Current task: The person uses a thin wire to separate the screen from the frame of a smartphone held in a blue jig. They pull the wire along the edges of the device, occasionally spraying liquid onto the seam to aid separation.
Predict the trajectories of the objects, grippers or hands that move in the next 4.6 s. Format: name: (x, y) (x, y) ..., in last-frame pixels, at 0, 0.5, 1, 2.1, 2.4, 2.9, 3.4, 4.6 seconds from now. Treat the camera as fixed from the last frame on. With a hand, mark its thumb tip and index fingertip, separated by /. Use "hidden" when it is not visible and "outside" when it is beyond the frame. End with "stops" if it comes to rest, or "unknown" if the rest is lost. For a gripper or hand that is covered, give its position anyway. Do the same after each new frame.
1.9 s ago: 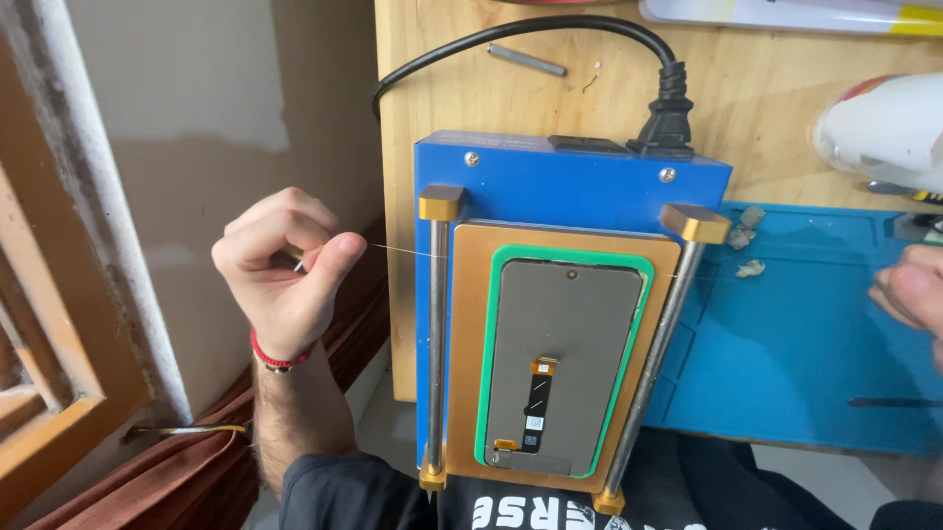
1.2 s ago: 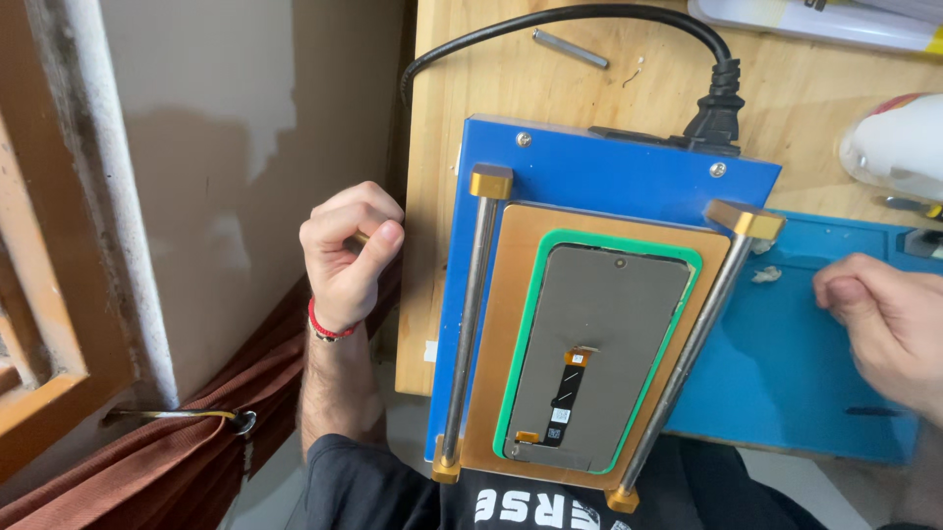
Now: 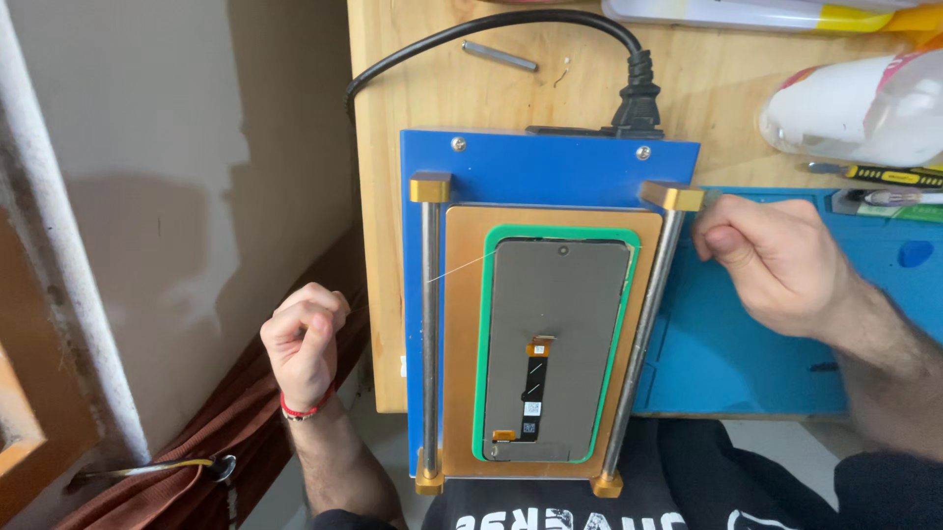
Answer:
thin cutting wire: (454, 269) (434, 278) (419, 287) (411, 277) (412, 275) (407, 271) (431, 262) (473, 269)
left hand: (322, 317)/(326, 340) (318, 305)/(323, 337) (313, 298)/(312, 332) (335, 278)/(330, 305) (345, 267)/(337, 294) (356, 267)/(346, 288) (358, 283)/(366, 297) (364, 317)/(356, 336)
right hand: (712, 229)/(708, 254) (692, 256)/(684, 269) (685, 277)/(683, 296) (691, 303)/(719, 338) (699, 314)/(724, 347) (710, 322)/(731, 357) (729, 318)/(742, 358) (751, 265)/(747, 301)

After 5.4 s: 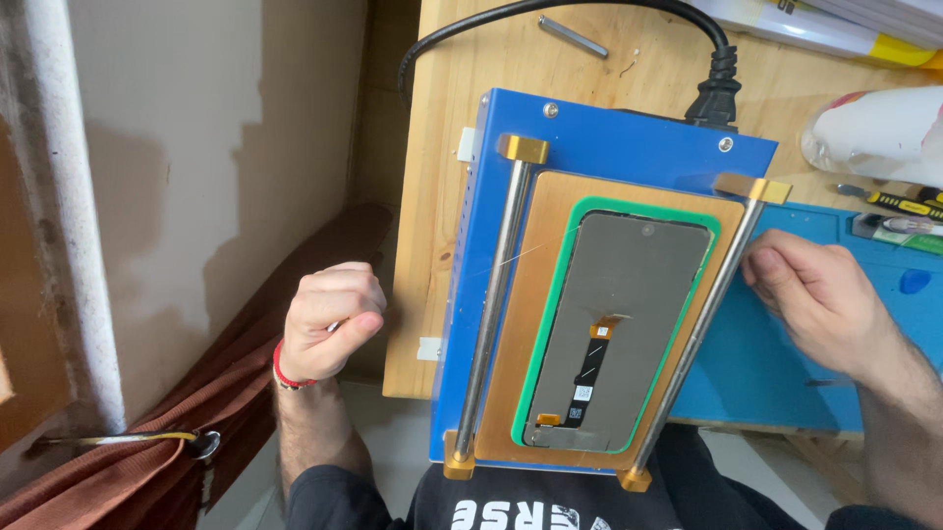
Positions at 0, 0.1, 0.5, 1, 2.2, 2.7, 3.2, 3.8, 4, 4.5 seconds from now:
thin cutting wire: (516, 258) (515, 258) (522, 256) (526, 254) (463, 252) (454, 252) (455, 248) (450, 243) (449, 242) (466, 240)
small white wire spool: (334, 329) (330, 333) (315, 346) (308, 348) hidden hidden (352, 293) hidden hidden hidden
left hand: (378, 315)/(363, 333) (375, 320)/(360, 338) (356, 333)/(345, 352) (346, 333)/(334, 356) (358, 299)/(344, 327) (373, 292)/(356, 317) (391, 278)/(368, 301) (424, 269)/(393, 286) (437, 286)/(414, 296) (425, 296)/(407, 301)
right hand: (757, 251)/(756, 291) (756, 249)/(753, 288) (755, 247)/(751, 286) (751, 249)/(762, 285) (702, 297)/(699, 331) (703, 312)/(708, 348) (716, 323)/(724, 358) (737, 344)/(746, 378) (743, 341)/(749, 375) (780, 333)/(764, 337)

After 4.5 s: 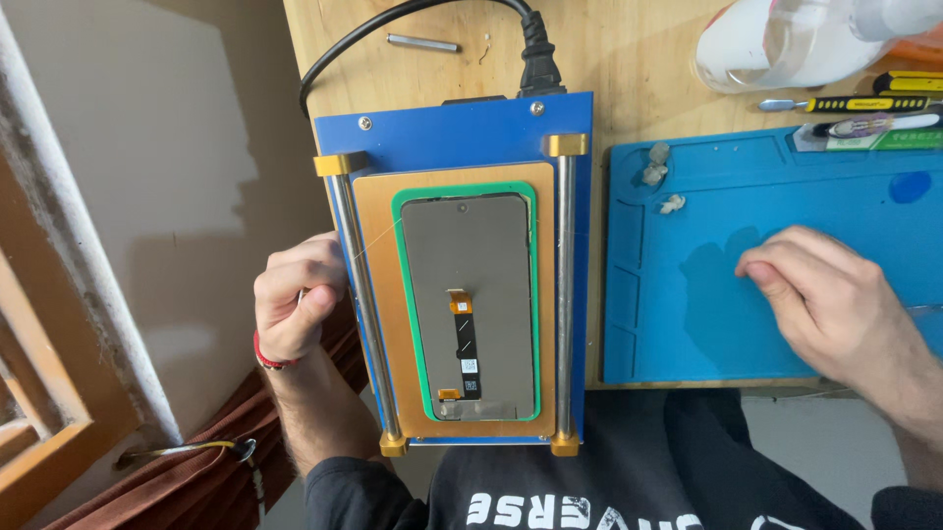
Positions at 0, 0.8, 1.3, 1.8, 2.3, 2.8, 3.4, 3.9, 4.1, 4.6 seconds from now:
clear plastic spray bottle: (818, 37) (818, 37) (818, 37) (818, 37) (818, 37) (760, 146) (691, 277) (674, 275) (672, 277) (692, 287)
thin cutting wire: (376, 238) (393, 238) (411, 232) (386, 233) (382, 228) (385, 226) (387, 234) stops
short metal rod: hidden hidden (762, 234) (680, 229) (684, 204) stops
left hand: (326, 295)/(333, 302) (322, 296)/(327, 309) (317, 308)/(321, 323) (310, 312)/(317, 325) (318, 312)/(325, 322) (319, 308)/(327, 320) stops
right hand: (753, 267)/(745, 275) (733, 247)/(733, 261) (721, 229)/(733, 209) (662, 229)/(681, 222) (817, 131)/outside unknown

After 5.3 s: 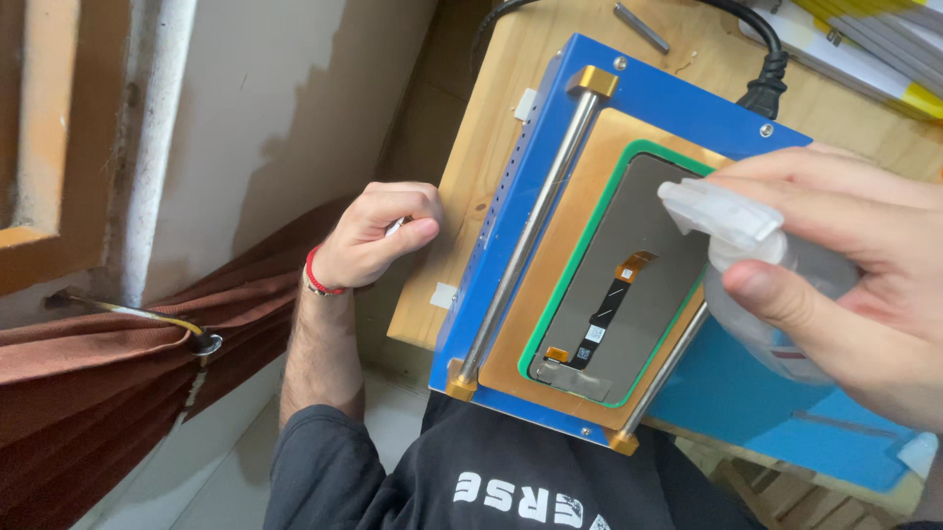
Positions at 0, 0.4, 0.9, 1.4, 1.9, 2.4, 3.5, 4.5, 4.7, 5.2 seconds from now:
clear plastic spray bottle: (774, 287) (706, 247) (695, 237) (937, 296) outside (918, 174) stops
thin cutting wire: (567, 202) (549, 197) (545, 194) (532, 187) (521, 181) (510, 178) (530, 187) (520, 203) (524, 204) (527, 207)
small white wire spool: (395, 227) (395, 225) (397, 223) (397, 222) (396, 219) (400, 225) (396, 233) (320, 221) (315, 239) (316, 239)
left hand: (434, 220)/(413, 245) (435, 219)/(417, 243) (438, 217)/(419, 240) (435, 216)/(411, 240) (427, 223)/(412, 241) (428, 229)/(413, 245) (434, 223)/(424, 243) (347, 228)/(334, 244) (337, 246)/(328, 263) (327, 262)/(322, 279)
right hand: (733, 265)/(686, 199) (629, 252)/(615, 196) (611, 247)/(626, 217) outside/(892, 200) outside outside (790, 314)/(769, 319) (750, 279)/(740, 288) (765, 271)/(747, 285) (755, 262)/(751, 276)

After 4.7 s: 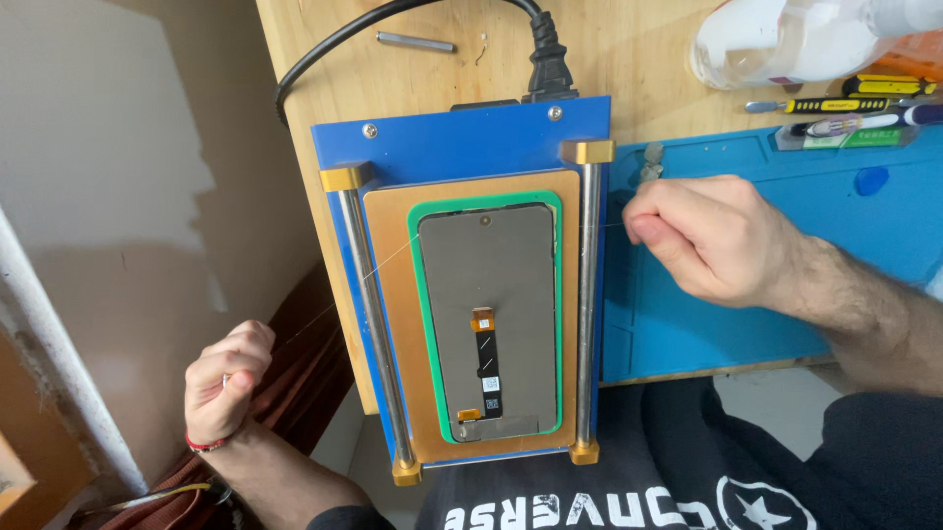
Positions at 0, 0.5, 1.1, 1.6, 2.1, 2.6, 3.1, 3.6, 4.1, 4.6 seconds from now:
thin cutting wire: (386, 262) (390, 263) (415, 239) (392, 252) (393, 241) (376, 247) (367, 243) (361, 234) (357, 232) (382, 235)
small white wire spool: (227, 380) (231, 376) (235, 371) (225, 379) (251, 363) (281, 347) (278, 335) (277, 323) hidden hidden
left hand: (247, 378)/(256, 388) (250, 392)/(265, 400) (254, 361)/(277, 371) (248, 365)/(271, 376) (282, 337)/(295, 357) (328, 333)/(312, 345) (329, 322)/(319, 319) (307, 309)/(319, 302) (287, 319)/(319, 324) (307, 301)/(321, 314)
right hand: (642, 222)/(640, 235) (613, 230)/(627, 235) (637, 225)/(647, 230) (665, 240)/(673, 252) (705, 245)/(710, 253) (737, 268)/(745, 282) (753, 280)/(758, 295) (756, 279)/(759, 297) (738, 290)/(746, 306) (757, 277)/(757, 292)

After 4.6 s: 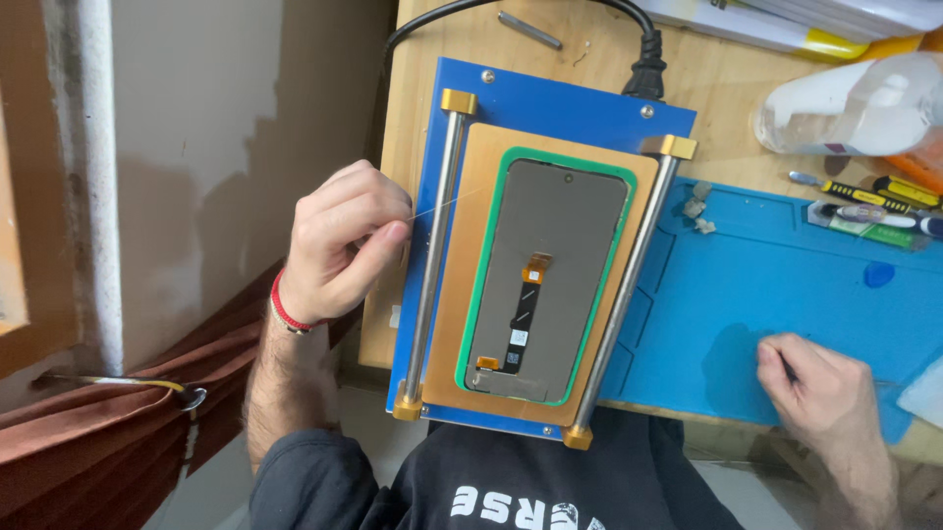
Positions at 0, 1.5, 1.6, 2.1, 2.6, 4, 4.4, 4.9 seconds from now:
thin cutting wire: (449, 203) hidden hidden (544, 292) hidden (546, 322) (537, 324) (507, 326)
left hand: (402, 220)/(401, 241) (373, 149)/(349, 176) (370, 138)/(348, 171) (342, 130)/(333, 188) (338, 136)/(333, 193) (376, 219)/(379, 246) (372, 235)/(371, 252) (357, 268)/(357, 277)
right hand: (768, 348)/(763, 364) (797, 340)/(782, 347) (796, 343)/(784, 351) (797, 346)/(787, 354) (796, 344)/(786, 346) (782, 336)/(777, 335) (785, 332)/(780, 349) (765, 311)/(766, 332)

